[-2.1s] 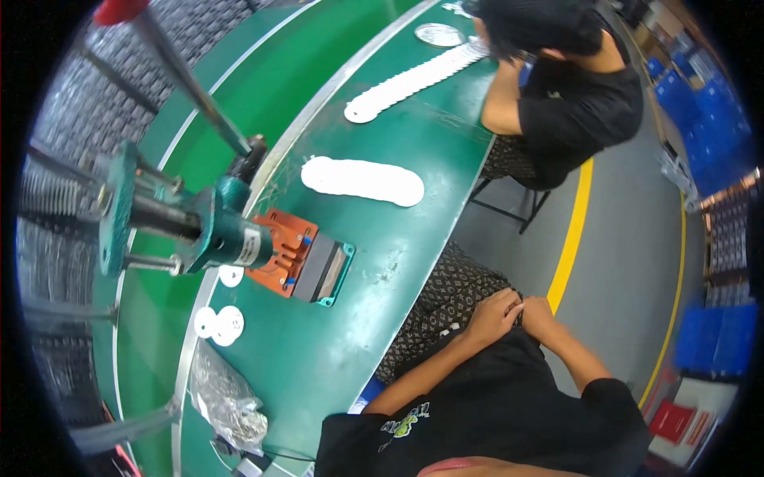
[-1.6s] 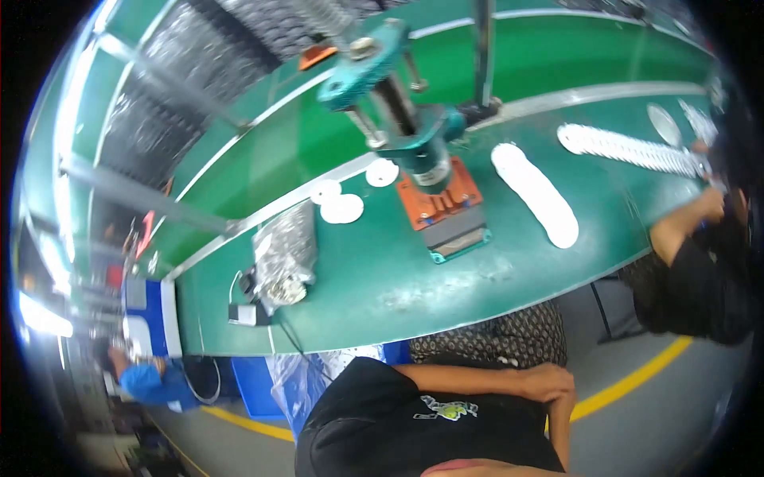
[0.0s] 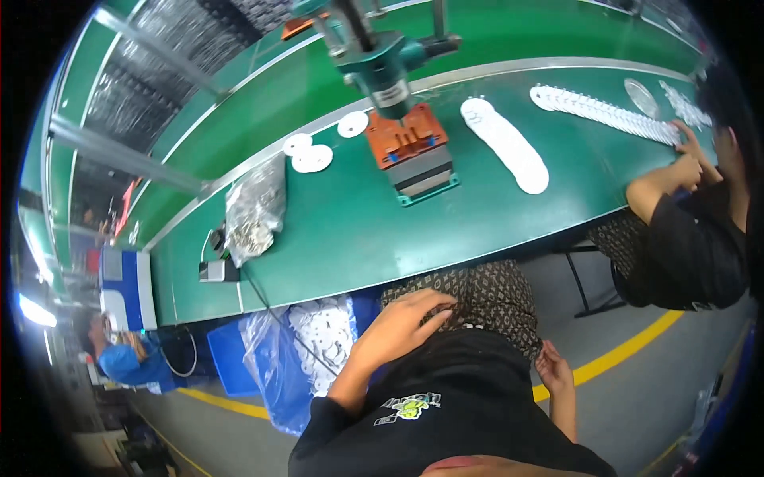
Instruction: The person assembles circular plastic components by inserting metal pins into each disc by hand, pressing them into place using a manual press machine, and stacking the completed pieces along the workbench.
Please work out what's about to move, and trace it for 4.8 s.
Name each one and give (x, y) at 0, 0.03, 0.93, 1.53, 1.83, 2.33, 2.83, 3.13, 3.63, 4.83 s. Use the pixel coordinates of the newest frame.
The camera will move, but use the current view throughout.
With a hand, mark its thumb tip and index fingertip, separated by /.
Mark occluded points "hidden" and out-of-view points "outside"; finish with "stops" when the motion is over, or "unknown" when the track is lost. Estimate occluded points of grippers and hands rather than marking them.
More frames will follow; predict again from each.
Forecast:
white plastic disc: (352, 124) (352, 124) (303, 146) (398, 224) (474, 220) (464, 216) (470, 217) (472, 217) (469, 215) (404, 132)
small metal pins: (549, 361) (549, 362) (537, 318) (517, 261) (516, 272) hidden hidden hidden hidden hidden
left hand: (447, 317)/(451, 302) (447, 316)/(451, 302) (343, 140)/(342, 133) (379, 188)/(388, 180) (463, 240)/(470, 211) (455, 242)/(460, 234) (461, 244)/(464, 209) (465, 245)/(469, 210) (463, 243)/(468, 209) (404, 159)/(402, 141)
right hand: (551, 350)/(549, 340) (549, 350)/(547, 341) (535, 243)/(524, 232) (525, 243)/(513, 241) (521, 240)/(510, 241) (511, 224)/(500, 236) (489, 229)/(483, 226) (486, 228)/(482, 225) (481, 228)/(482, 223) (496, 245)/(494, 237)

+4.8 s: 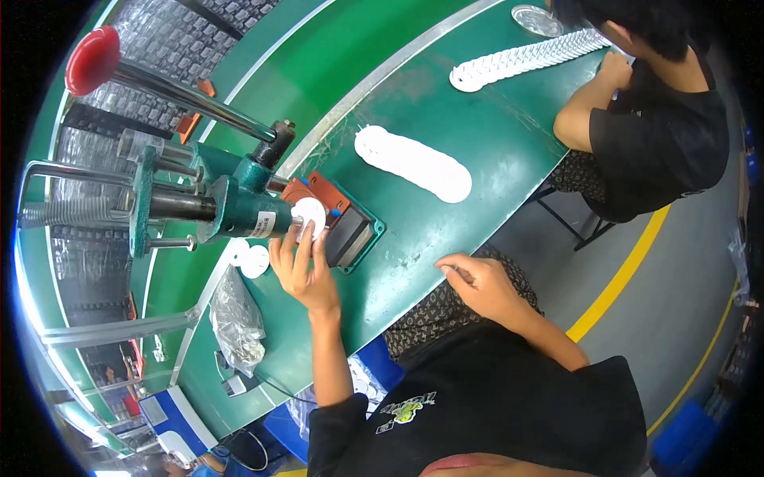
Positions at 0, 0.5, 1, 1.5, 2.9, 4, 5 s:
white plastic disc: (308, 217) (298, 209) (298, 209) hidden (302, 205) (303, 210) (459, 187)
press lever with red knob: (167, 92) (167, 92) (182, 102) (284, 204) (191, 81) stops
left hand: (324, 236)/(311, 225) (305, 249)/(286, 238) (146, 0)/(168, 26) (264, 150)/(294, 201) (318, 225)/(297, 211) (316, 226)/(294, 207) (434, 264)/(435, 251)
right hand: (446, 271)/(441, 263) (372, 254)/(384, 203) (354, 266)/(370, 204) (355, 259)/(368, 204) (363, 255)/(369, 199) (365, 252)/(369, 199) (456, 209)/(472, 168)

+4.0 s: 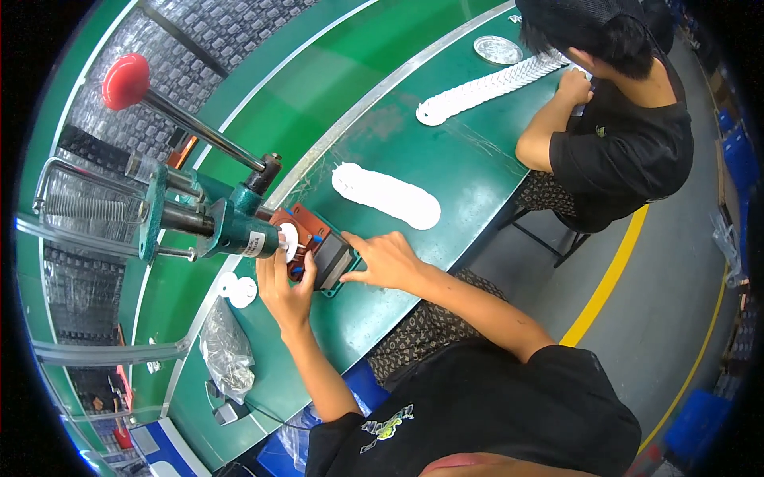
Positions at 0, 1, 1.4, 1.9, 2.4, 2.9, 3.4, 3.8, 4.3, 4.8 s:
white plastic disc: (286, 241) (427, 213) (390, 197) stops
white plastic disc: (245, 290) (245, 290) (245, 290) (245, 290) (237, 290) (341, 311) (361, 292) stops
row of overlapping white discs: (387, 194) (388, 194) (354, 184) stops
small metal pins: hidden hidden hidden hidden (411, 260) (377, 264) (385, 272) hidden hidden hidden
left hand: (299, 256)/(279, 238) (410, 286)/(410, 274) (425, 288)/(420, 276) (349, 297)/(346, 287) (248, 290)/(240, 285) (337, 301)/(344, 298) (363, 286)/(365, 286) (367, 288)/(365, 287) (366, 294)/(360, 285) (367, 296)/(361, 288)
right hand: (345, 280)/(347, 230) (427, 234)/(439, 195) (391, 215)/(401, 176) (438, 214)/(429, 205) (417, 245)/(411, 245) (392, 256)/(387, 258) (386, 254)/(387, 258) (367, 291)/(377, 276) stops

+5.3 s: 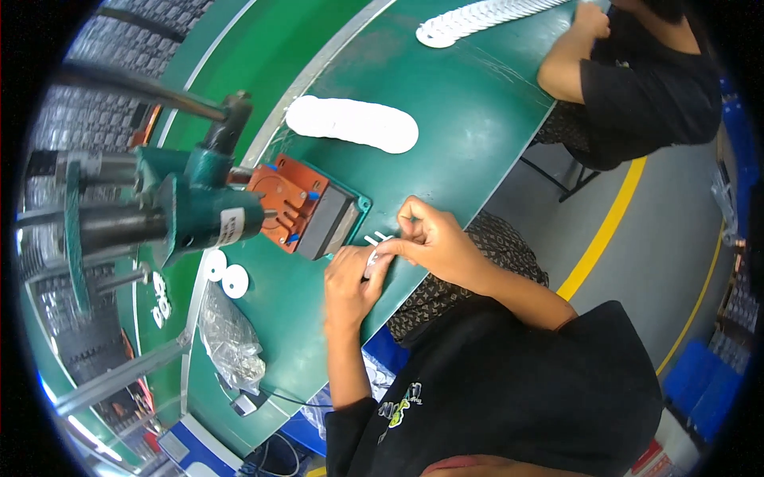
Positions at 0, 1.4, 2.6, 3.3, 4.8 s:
white plastic disc: (375, 258) (363, 218) (272, 201) (271, 208) (271, 208)
press lever with red knob: (119, 83) (119, 83) (119, 83) (119, 83) (347, 169)
left hand: (389, 258)/(378, 252) (392, 262)/(361, 232) (306, 237)/(273, 223) (469, 475)/(549, 425) (437, 177)/(412, 169)
right hand: (385, 250)/(407, 235) (374, 216)/(371, 221) (345, 250)/(322, 166) (350, 240)/(327, 174) (356, 232)/(326, 169)

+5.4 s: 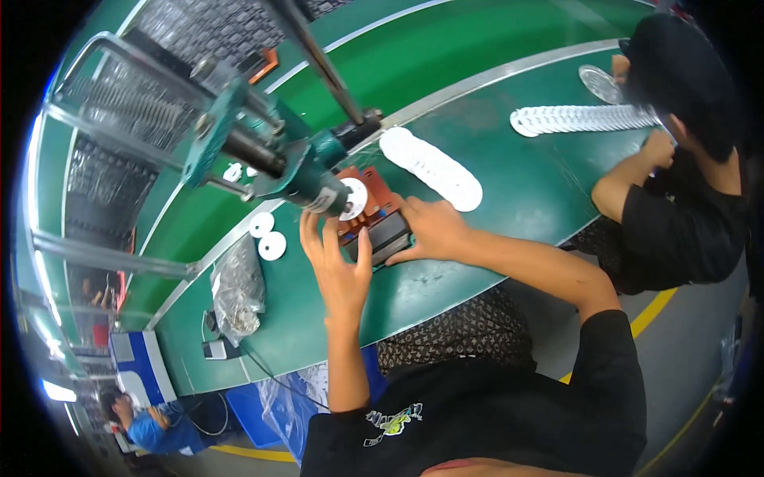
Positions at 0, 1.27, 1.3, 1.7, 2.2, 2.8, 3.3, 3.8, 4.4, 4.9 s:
white plastic disc: (350, 198) (412, 263) (415, 265) (434, 271) (495, 193) (495, 195) (476, 199) (466, 193) stops
white plastic disc: (272, 246) (272, 246) (272, 246) (272, 246) (272, 246) (272, 246) (272, 246) (272, 246) (272, 246) (288, 269)
left hand: (358, 233)/(337, 209) (381, 253)/(405, 258) (386, 253)/(409, 259) (407, 259)/(423, 266) (427, 273)/(438, 278) (431, 274)/(440, 281) (433, 277)/(443, 283) (436, 279)/(444, 284) (289, 263)/(273, 253) (298, 279)/(290, 262)
right hand: (393, 266)/(400, 194) (424, 283)/(435, 236) (424, 288)/(436, 242) (433, 296)/(446, 247) (510, 215)/(502, 170) (500, 216)/(495, 173) (466, 212)/(489, 180) (458, 206)/(482, 174) (548, 286)/(552, 250) (489, 320)/(473, 310)

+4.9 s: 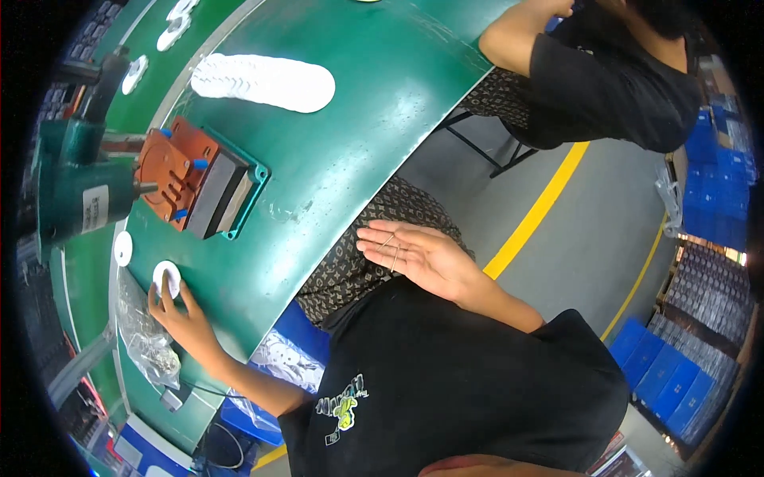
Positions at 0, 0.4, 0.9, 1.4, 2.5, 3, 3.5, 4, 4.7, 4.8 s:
white plastic disc: (166, 280) (266, 252) (306, 231) (307, 230) (300, 234) (168, 183) (155, 175) stops
small metal pins: (392, 249) (390, 270) hidden hidden hidden hidden hidden hidden hidden hidden
left hand: (180, 284)/(164, 271) (284, 279)/(255, 253) (331, 255)/(304, 225) (330, 251)/(302, 228) (314, 257)/(288, 236) (193, 192)/(158, 195) (176, 217)/(141, 216) unknown
right hand: (397, 229)/(373, 223) (380, 242)/(351, 247) (329, 232)/(311, 229) (322, 242)/(317, 236) (314, 242)/(285, 186) (320, 178)/(314, 177) (247, 227)/(242, 140) (246, 218)/(244, 145) stops

